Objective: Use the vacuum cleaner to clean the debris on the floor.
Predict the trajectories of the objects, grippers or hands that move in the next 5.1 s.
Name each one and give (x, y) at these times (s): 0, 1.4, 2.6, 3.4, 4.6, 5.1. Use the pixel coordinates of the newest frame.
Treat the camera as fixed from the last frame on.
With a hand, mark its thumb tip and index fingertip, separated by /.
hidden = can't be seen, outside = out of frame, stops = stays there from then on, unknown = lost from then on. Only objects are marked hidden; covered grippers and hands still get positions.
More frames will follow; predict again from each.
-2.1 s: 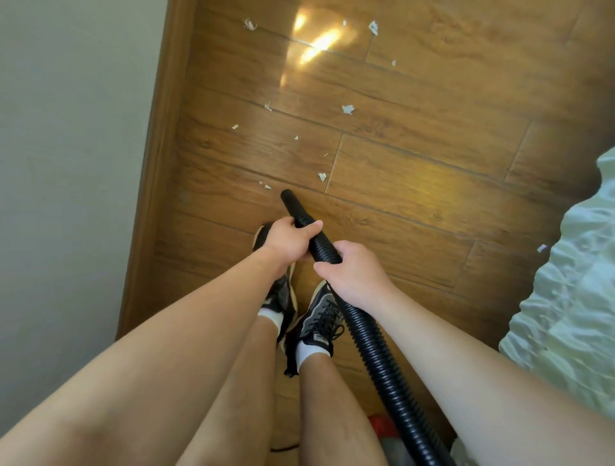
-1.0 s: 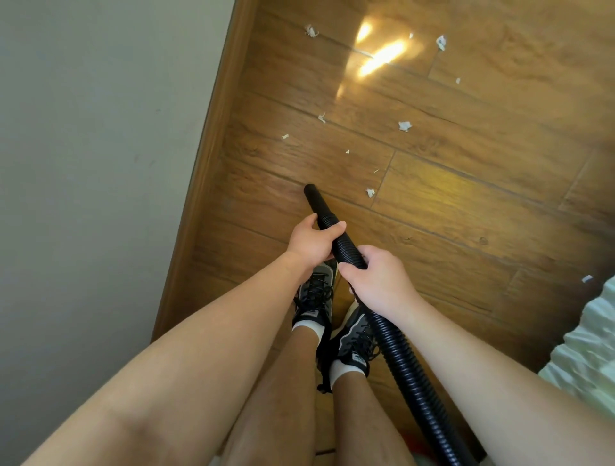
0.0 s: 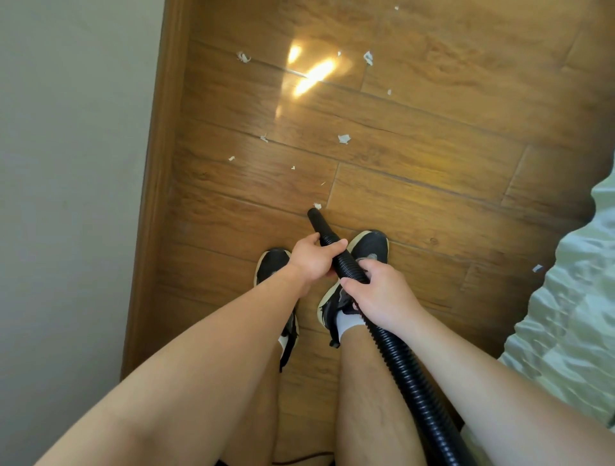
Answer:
black vacuum cleaner hose: (387, 340) (400, 273) (330, 244) (315, 225) (410, 262) (441, 250)
left hand: (344, 240)/(327, 237) (336, 185)/(304, 183) (261, 171)/(235, 172) (260, 140)/(233, 137) (367, 166)/(333, 156) (400, 155)/(362, 144)
right hand: (342, 276)/(346, 281) (341, 223)/(353, 227) (265, 200)/(277, 208) (258, 172)/(269, 182) (365, 196)/(372, 208) (401, 182)/(404, 195)

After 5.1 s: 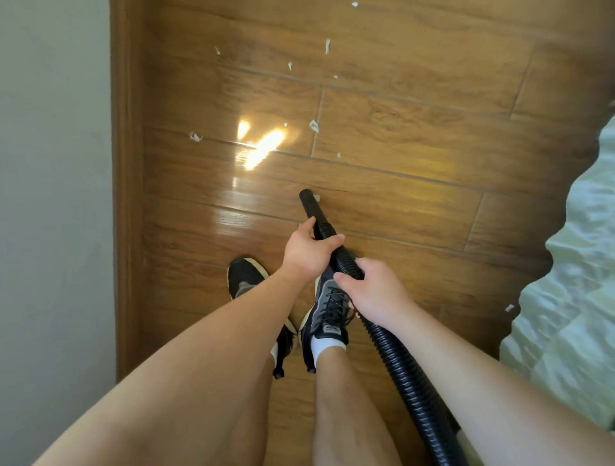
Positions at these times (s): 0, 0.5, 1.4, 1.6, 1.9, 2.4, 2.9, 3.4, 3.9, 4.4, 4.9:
black vacuum cleaner hose: (381, 334) (388, 352) (396, 306) (387, 298) (368, 287) (350, 268) (330, 259) (314, 258) (303, 230) (280, 216) (253, 187)
left hand: (341, 234)/(311, 216) (348, 247)/(316, 230) (372, 199)/(341, 182) (360, 193)/(332, 176) (344, 180)/(318, 161) (318, 164)/(294, 149) (286, 165)/(266, 159) (262, 172)/(253, 168) (257, 144)/(252, 140) (231, 146)/(224, 141) (198, 116)/(182, 121)
right hand: (335, 272)/(342, 282) (343, 285)/(351, 296) (361, 229)/(366, 249) (350, 223)/(355, 242) (330, 206)/(336, 228) (303, 189)/(311, 211) (274, 187)/(285, 209) (253, 193)/(265, 212) (245, 160)/(255, 181) (217, 158)/(228, 176) (182, 129)/(199, 147)

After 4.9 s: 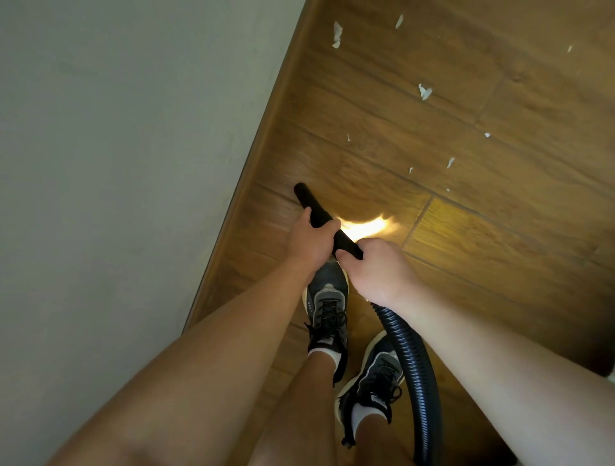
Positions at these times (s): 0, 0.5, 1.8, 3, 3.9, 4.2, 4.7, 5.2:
black vacuum cleaner hose: (390, 317) (431, 297) (484, 335) (532, 312) (530, 284) (530, 284) (544, 286) (518, 262)
left hand: (337, 219)/(307, 205) (375, 195)/(346, 178) (467, 227)/(446, 210) (527, 200)/(487, 172) (512, 174)/(475, 146) (520, 179)/(485, 151) (536, 178)/(500, 149) (498, 149)/(465, 124)
right hand: (338, 248)/(353, 272) (380, 223)/(388, 246) (476, 250)/(472, 279) (533, 224)/(531, 253) (520, 194)/(513, 215) (528, 190)/(519, 213) (544, 188)/(536, 212) (505, 166)/(501, 189)

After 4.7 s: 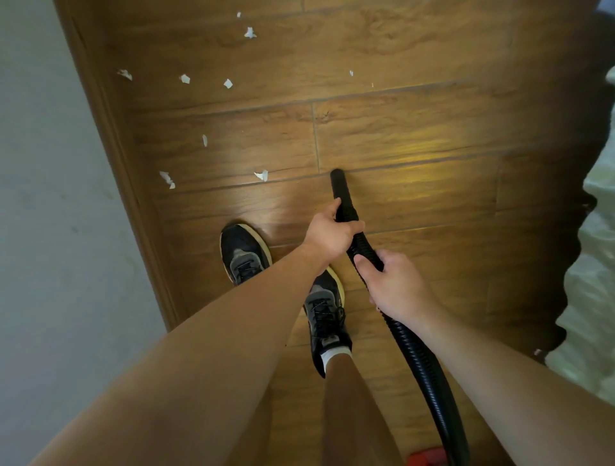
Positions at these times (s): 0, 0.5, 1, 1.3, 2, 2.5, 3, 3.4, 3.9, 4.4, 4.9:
black vacuum cleaner hose: (400, 330) (367, 324) (337, 309) (314, 301) (281, 297) (264, 281) (268, 273) (280, 275) (296, 276) (329, 267) (370, 249)
left hand: (364, 225)/(336, 200) (319, 223)/(293, 202) (276, 216)/(252, 200) (250, 211)/(226, 195) (205, 220)/(184, 211) (186, 211)/(167, 202) (197, 197)/(175, 185) (215, 187)/(193, 172) (245, 180)/(227, 161) (276, 163)/(255, 145) (342, 142)/(319, 122)
right hand: (356, 252)/(361, 274) (316, 255)/(323, 274) (275, 252)/(287, 263) (247, 246)/(255, 254) (204, 250)/(216, 249) (186, 236)/(199, 240) (196, 224)/(207, 232) (211, 217)/(225, 229) (235, 210)/(245, 224) (265, 191)/(277, 207) (331, 165)/(336, 184)

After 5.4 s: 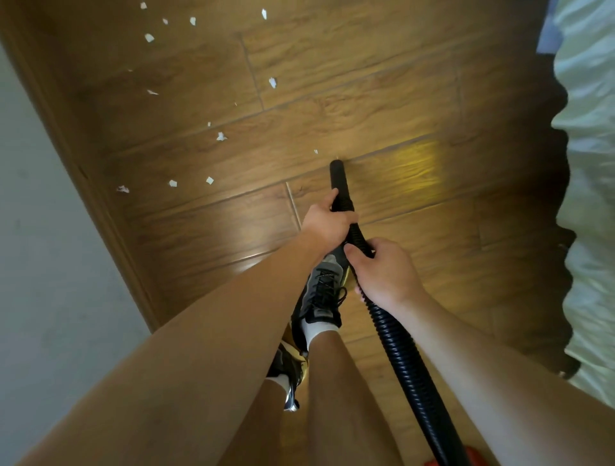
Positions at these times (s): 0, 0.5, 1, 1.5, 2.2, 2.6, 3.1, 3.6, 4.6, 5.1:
black vacuum cleaner hose: (381, 316) (391, 301) (387, 280) (340, 278) (285, 261) (268, 257) (243, 253) (225, 250) (257, 248) (293, 248)
left hand: (356, 215)/(334, 188) (349, 202)/(325, 181) (324, 191)/(296, 174) (269, 205)/(243, 194) (207, 205)/(187, 201) (192, 204)/(172, 201) (167, 202)/(148, 200) (149, 204)/(132, 206) (189, 179)/(171, 174) (223, 174)/(205, 162)
right hand: (345, 242)/(351, 261) (348, 228)/(358, 249) (329, 217)/(343, 237) (271, 231)/(285, 245) (206, 227)/(222, 239) (189, 225)/(208, 235) (163, 223)/(180, 234) (146, 223)/(162, 230) (173, 202)/(191, 216) (217, 196)/(229, 211)

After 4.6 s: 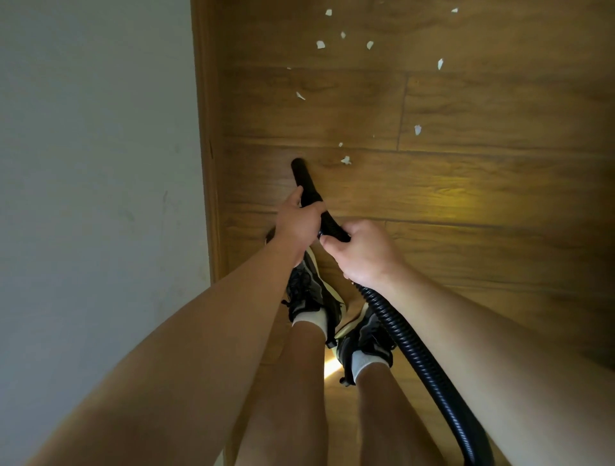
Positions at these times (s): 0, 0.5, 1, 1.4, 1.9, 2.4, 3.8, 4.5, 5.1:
black vacuum cleaner hose: (375, 300) (410, 313) (417, 307) (425, 304) (446, 303) (478, 275) (420, 208) (387, 183) (372, 184)
left hand: (323, 204)/(299, 187) (358, 213)/(336, 189) (374, 200)/(350, 176) (396, 192)/(375, 164) (435, 185)/(411, 154) (450, 159)/(424, 128) (341, 123)/(308, 111) (314, 99)/(284, 84) (317, 84)/(300, 63)
right hand: (321, 235)/(330, 251) (362, 244)/(370, 262) (378, 232)/(386, 254) (400, 220)/(401, 242) (433, 213)/(434, 239) (459, 186)/(458, 210) (350, 143)/(356, 156) (320, 112)/(328, 130) (316, 97)/(326, 116)

